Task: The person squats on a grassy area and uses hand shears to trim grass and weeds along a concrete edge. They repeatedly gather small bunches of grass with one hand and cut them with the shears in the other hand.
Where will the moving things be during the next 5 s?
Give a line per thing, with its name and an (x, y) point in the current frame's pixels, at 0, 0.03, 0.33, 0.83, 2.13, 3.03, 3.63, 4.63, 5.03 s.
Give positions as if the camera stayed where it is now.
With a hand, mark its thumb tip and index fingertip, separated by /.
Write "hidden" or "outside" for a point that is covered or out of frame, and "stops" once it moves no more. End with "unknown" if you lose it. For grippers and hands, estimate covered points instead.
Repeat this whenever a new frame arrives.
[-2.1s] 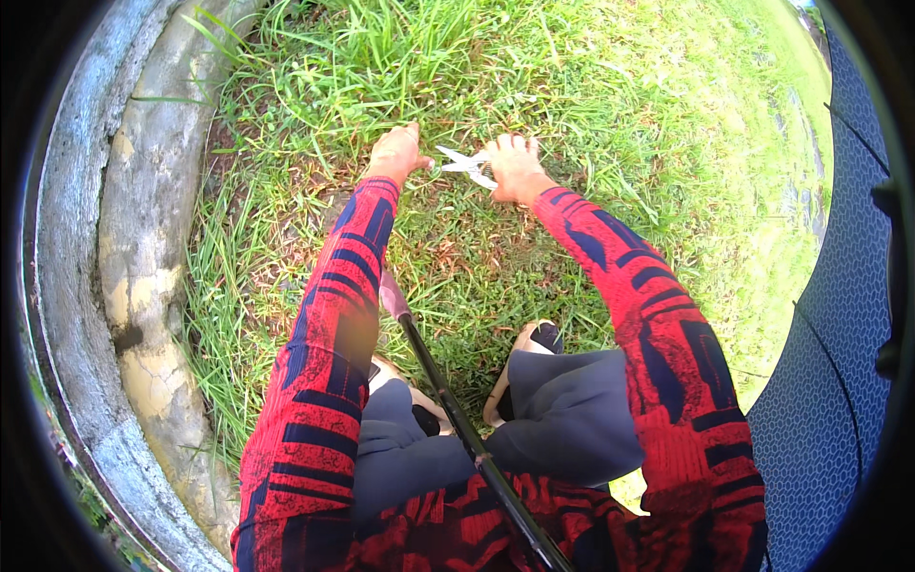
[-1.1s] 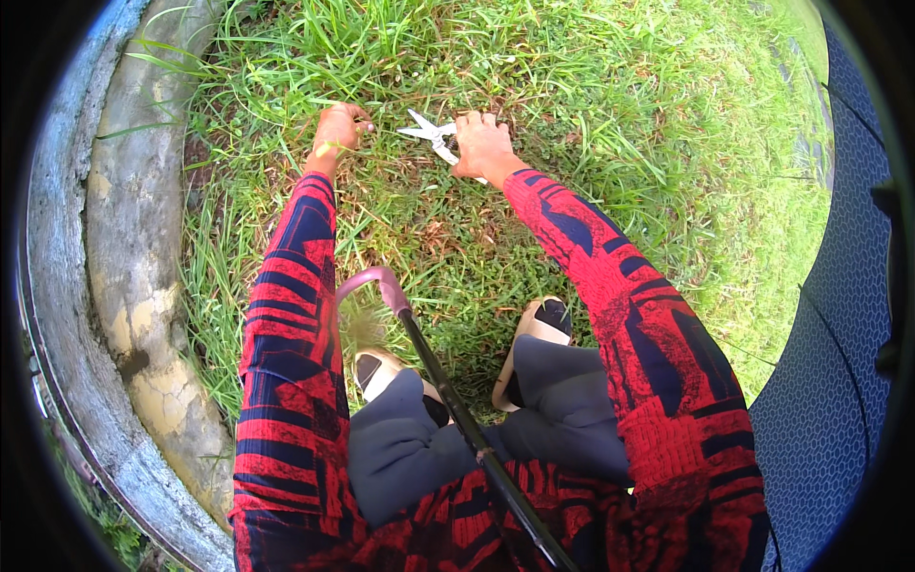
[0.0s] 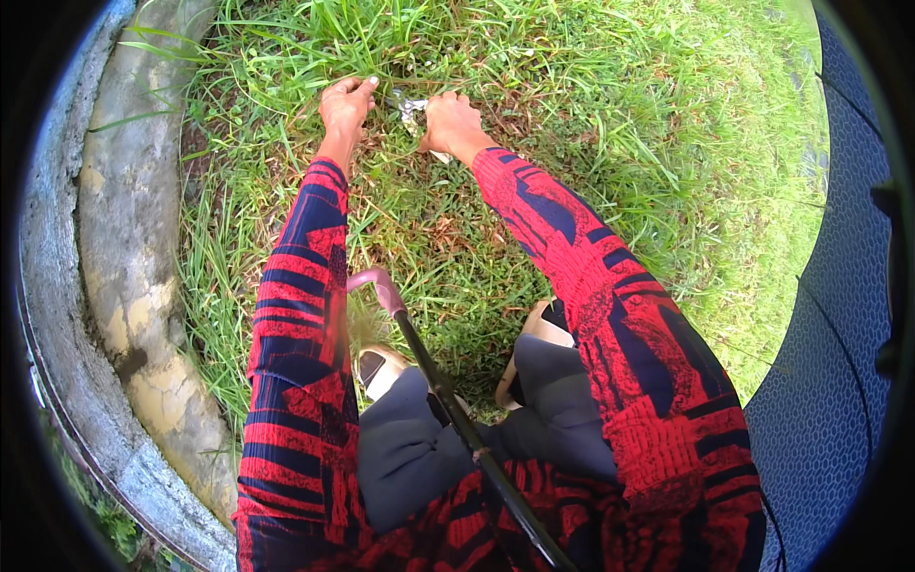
white-handled metal hand shears: (413, 112) (414, 114) (420, 111) (408, 113) (418, 122) (397, 122) (383, 121) (391, 127) (420, 116)
left hand: (375, 78)/(366, 83) (375, 76)/(368, 84) (371, 73)/(367, 82) (376, 80)/(370, 89) (248, 209)/(226, 194) (341, 116)/(318, 114) (318, 101)/(308, 107) (358, 164)/(344, 177) (367, 104)/(359, 76)
right hand: (423, 147)/(438, 112) (423, 143)/(435, 113) (444, 137)/(445, 112) (424, 133)/(424, 116) (436, 154)/(438, 109) (413, 158)/(421, 117) (403, 138)/(403, 123) (423, 168)/(423, 112) (448, 149)/(453, 104)

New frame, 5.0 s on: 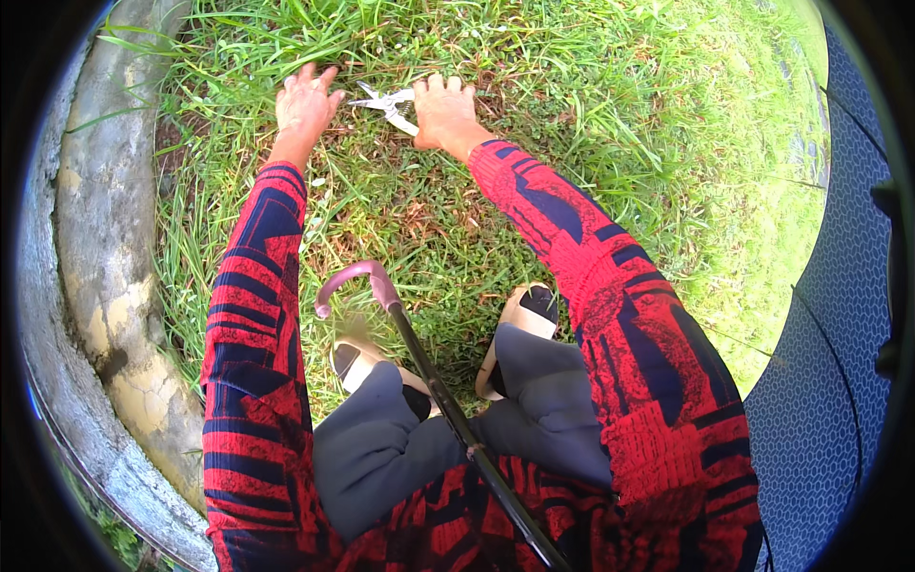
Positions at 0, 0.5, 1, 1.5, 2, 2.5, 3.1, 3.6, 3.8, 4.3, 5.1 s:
white-handled metal hand shears: (392, 104) (355, 91) (358, 85) (338, 74) (364, 92) (427, 100) (404, 120) (440, 103) (418, 102) (344, 120) (327, 115)
left hand: (338, 94)/(331, 67) (304, 81)/(297, 75) (288, 78)/(284, 75) (299, 76)/(294, 71) (265, 76)/(257, 57) (345, 130)/(343, 113) (288, 111)/(289, 95) (398, 152)/(397, 106) (338, 169)/(340, 105) (244, 131)/(233, 124) (189, 115)/(185, 106)
right hand: (421, 137)/(425, 91) (380, 108)/(384, 79) (385, 112)/(391, 77) (361, 84)/(361, 70) (389, 127)/(396, 78) (453, 121)/(454, 79) (428, 124)/(426, 118) (467, 118)/(461, 81) (451, 130)/(443, 84) (372, 147)/(374, 101) (353, 145)/(356, 96)

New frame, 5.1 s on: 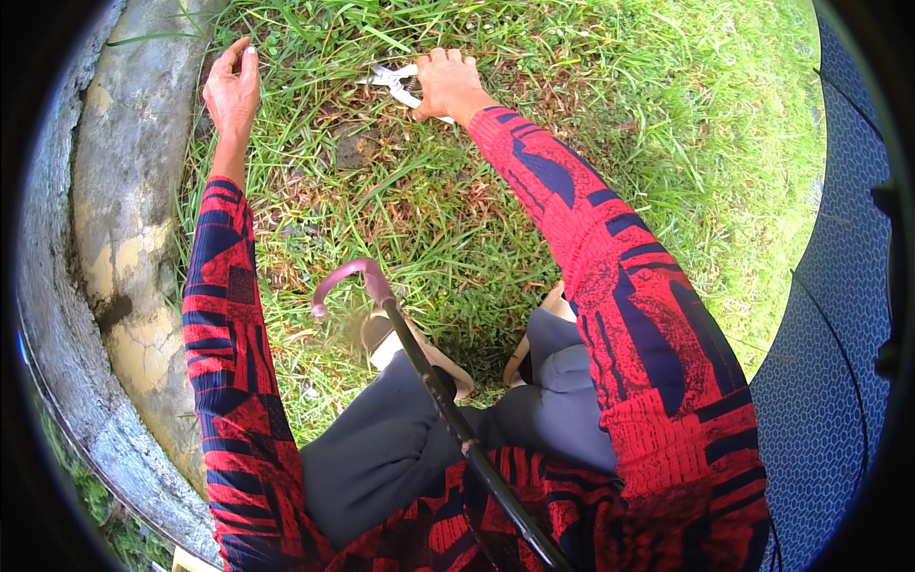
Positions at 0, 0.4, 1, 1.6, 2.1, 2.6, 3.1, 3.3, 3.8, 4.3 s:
white-handled metal hand shears: (396, 80) (390, 78) (377, 84) (453, 81) (410, 78) (371, 91) (356, 79) (358, 76) (475, 95) (615, 53)
left hand: (251, 49)/(246, 41) (255, 38)/(252, 32) (304, 20)/(298, 1) (329, 49)/(319, 35) (276, 39)/(269, 37) (240, 36)/(233, 22) outside outside outside (547, 61)/(555, 45)
right hand: (419, 115)/(428, 67) (414, 112)/(420, 65) (403, 102)/(401, 89) (473, 113)/(480, 69) (425, 111)/(440, 69) (384, 126)/(400, 88) (378, 89)/(381, 73) (375, 88)/(376, 78) (504, 112)/(492, 67) (645, 77)/(633, 41)

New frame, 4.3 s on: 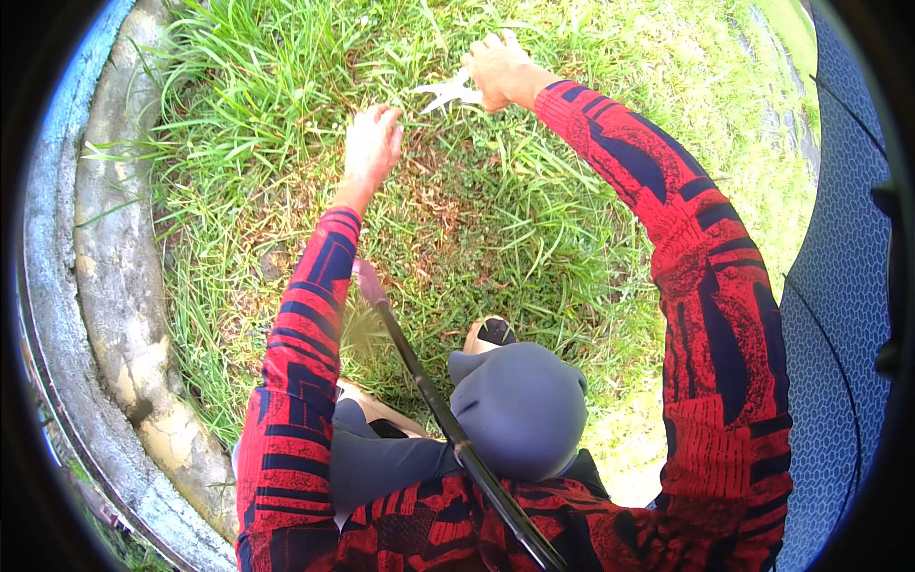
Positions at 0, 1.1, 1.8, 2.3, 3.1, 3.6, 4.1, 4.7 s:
white-handled metal hand shears: (457, 92) (357, 51) (413, 28) (424, 30) (541, 48) (526, 311) (548, 283) (512, 305)
left hand: (398, 130)/(400, 111) (505, 121)/(490, 109) (536, 146)/(534, 142) (535, 184)/(531, 172) (452, 201)/(451, 191) (515, 221)/(541, 225) (482, 267)/(524, 255) (502, 267)/(503, 262)
right hand: (495, 101)/(474, 68) (351, 88)/(392, 54) (361, 49)/(412, 37) (393, 50)/(447, 44) (505, 88)/(542, 78) (517, 339)/(545, 312) (533, 311)/(566, 292) (509, 335)/(537, 309)

